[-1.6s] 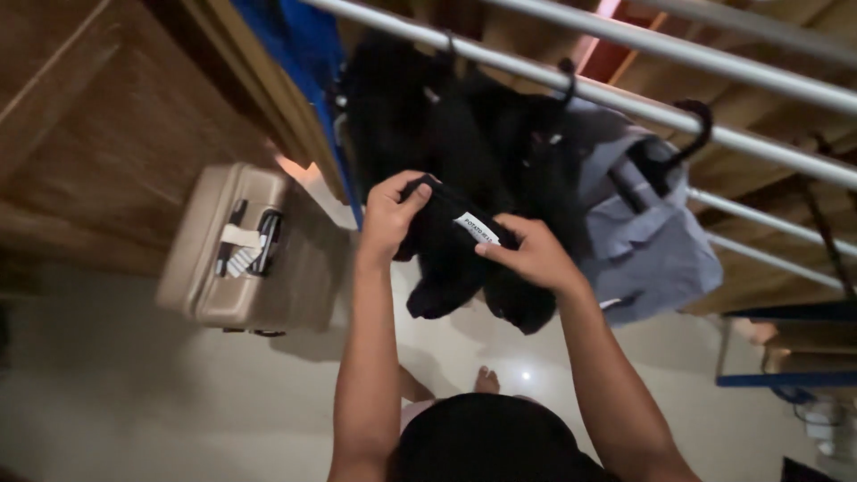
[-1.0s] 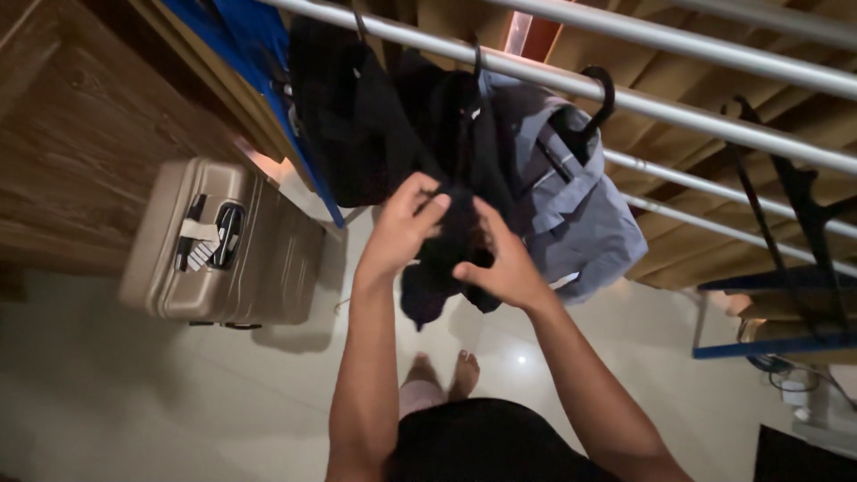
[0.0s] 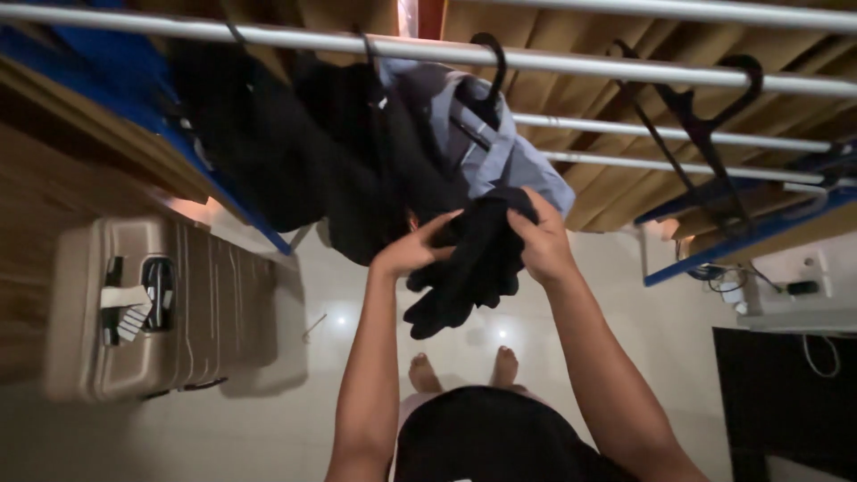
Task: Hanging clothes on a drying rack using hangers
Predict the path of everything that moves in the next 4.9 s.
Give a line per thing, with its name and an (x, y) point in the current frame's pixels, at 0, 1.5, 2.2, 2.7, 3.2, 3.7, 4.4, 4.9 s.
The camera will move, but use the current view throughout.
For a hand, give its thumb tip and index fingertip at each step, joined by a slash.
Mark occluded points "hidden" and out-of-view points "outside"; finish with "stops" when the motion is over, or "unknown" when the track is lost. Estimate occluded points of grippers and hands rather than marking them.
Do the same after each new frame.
black shirt: (475, 261) (572, 240) (535, 258) (545, 265) (536, 274) (563, 273) (543, 272) (539, 276)
black plastic hanger: (694, 145) (687, 125) (645, 210) (634, 230) (615, 236) (607, 239) (600, 217) (592, 230)
left hand: (461, 253)/(463, 216) (567, 199)/(565, 183) (503, 183)/(498, 175) (523, 201)/(520, 193) (527, 228)/(522, 226) (576, 229)/(567, 222) (563, 215)/(573, 209) (571, 229)/(559, 224)
right hand: (508, 209)/(507, 197) (689, 169)/(689, 170) (673, 230)/(674, 225) (666, 241)/(667, 237) (645, 239)/(645, 236) (610, 238)/(609, 236) (586, 246)/(583, 233) (556, 266)/(554, 257)

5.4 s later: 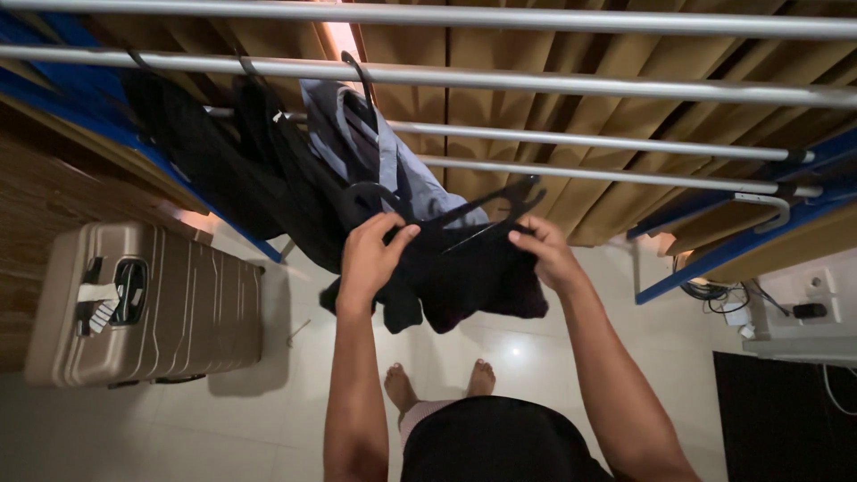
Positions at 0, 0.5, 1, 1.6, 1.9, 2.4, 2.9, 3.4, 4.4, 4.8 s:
black shirt: (453, 278) (463, 262) (463, 259) (451, 251) (428, 252) (401, 260) (393, 264) (387, 260) stops
black plastic hanger: (422, 234) (419, 234) (407, 222) (390, 218) (387, 224) (373, 231) (380, 228) (385, 223) (393, 225) (388, 231)
left hand: (419, 228)/(409, 229) (410, 217)/(416, 222) (400, 211)/(399, 209) (395, 217)/(390, 215) (395, 216)/(392, 218) (392, 221)/(381, 231) (389, 225)/(385, 230) (339, 212)/(342, 214) (345, 239)/(346, 231) (340, 241)/(341, 233)
right hand: (510, 232)/(515, 234) (511, 249)/(513, 223) (525, 230)/(547, 212) (509, 215)/(532, 205) (498, 215)/(502, 186) (458, 240)/(449, 227) (446, 244)/(434, 231) (455, 242)/(443, 224) (468, 224)/(457, 211) (496, 236)/(484, 219)

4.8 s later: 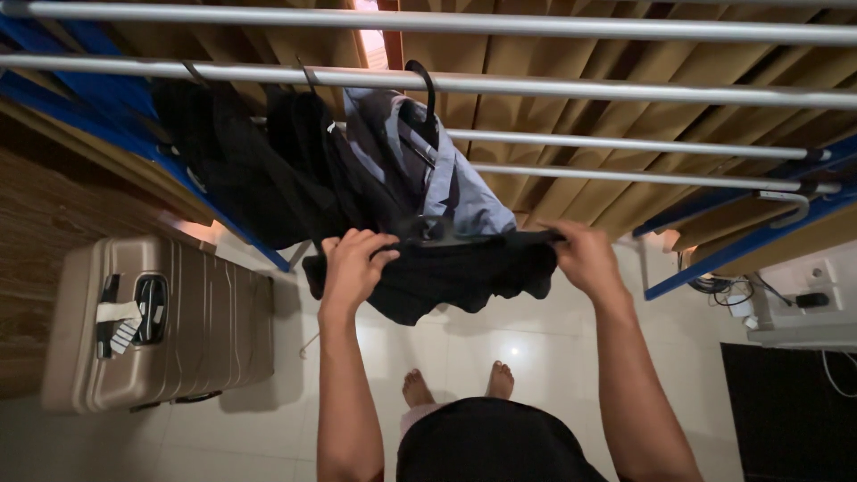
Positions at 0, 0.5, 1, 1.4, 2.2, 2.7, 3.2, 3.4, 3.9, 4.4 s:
black shirt: (439, 274) (442, 280) (446, 284) (465, 285) (493, 297) (529, 286) (546, 278) (556, 284) (609, 302) (630, 283)
black plastic hanger: (445, 241) (451, 246) (459, 248) (479, 258) (520, 271) (533, 255) (555, 253) (571, 259) (605, 266) (625, 230)
left hand: (398, 253)/(397, 244) (403, 256)/(398, 245) (412, 260)/(405, 249) (409, 261)/(412, 257) (436, 286)/(430, 275) (480, 259)/(473, 254) (496, 261)/(492, 256) (511, 264)/(505, 256) (552, 246)/(522, 213) (510, 252)/(490, 234)
right hand: (551, 243)/(538, 226) (509, 260)/(506, 248) (500, 258)/(497, 245) (530, 261)/(530, 255) (569, 282)/(566, 270) (583, 265)/(584, 252) (621, 266)/(613, 256) (624, 273)/(619, 264) (655, 285)/(650, 277) (665, 257)/(671, 247)

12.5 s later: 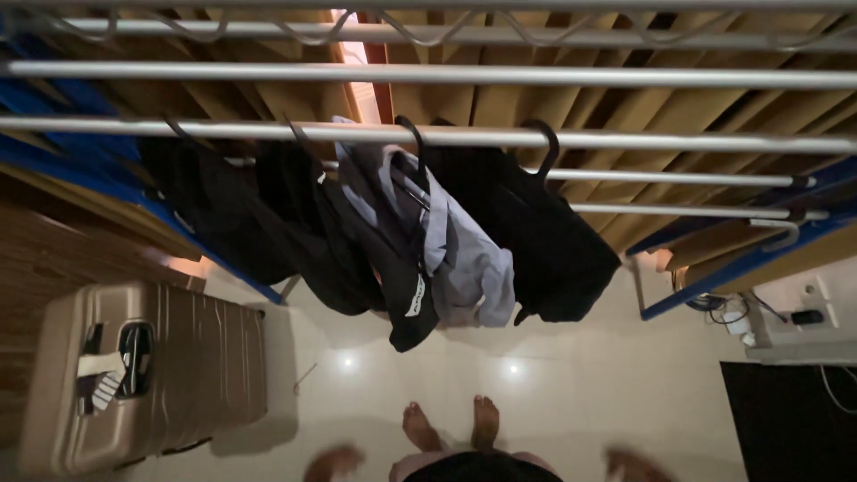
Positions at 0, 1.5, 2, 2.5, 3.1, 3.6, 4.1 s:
black shirt: (542, 241) (536, 275) (526, 290) (538, 298) (583, 309) (593, 312) (544, 294)
black plastic hanger: (538, 183) (518, 210) (523, 232) (555, 247) (582, 263) (587, 262) (570, 252)
left hand: (367, 454)/(355, 455) (537, 199)/(513, 162) (524, 235)/(520, 198) (498, 237)/(481, 196) (548, 276)/(547, 267) (556, 312)/(558, 301) (546, 311)/(545, 300)

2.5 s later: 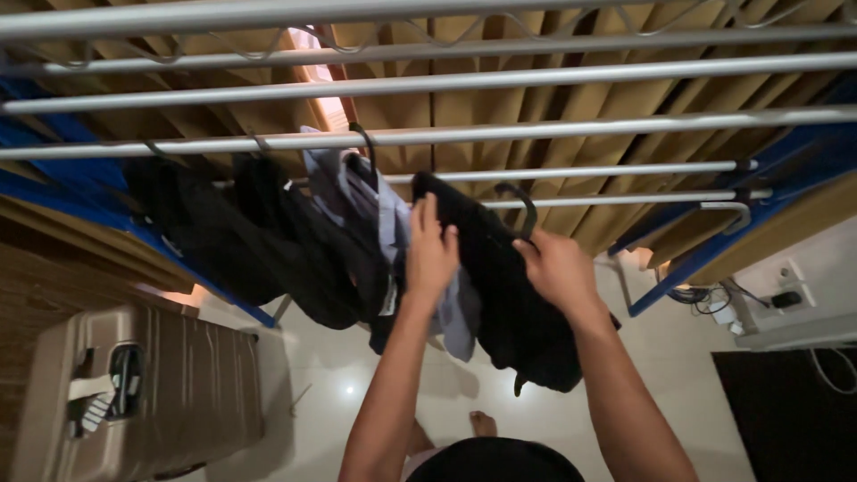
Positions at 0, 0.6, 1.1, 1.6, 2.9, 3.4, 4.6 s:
black shirt: (512, 295) (555, 303) (566, 304) (518, 290) (466, 289) (464, 290) (452, 323)
black plastic hanger: (522, 244) (549, 257) (554, 257) (538, 248) (531, 226) (543, 225) (539, 210)
left hand: (452, 230)/(432, 193) (503, 265)/(502, 256) (512, 297)/(515, 288) (497, 293)/(497, 285) (382, 280)/(386, 278) (393, 290)/(401, 293) (439, 281)/(442, 283)
right hand: (518, 243)/(530, 249) (562, 258)/(574, 259) (569, 259)/(568, 248) (545, 255)/(552, 242) (524, 224)/(534, 215) (549, 216)/(559, 202) (576, 195)/(588, 186)

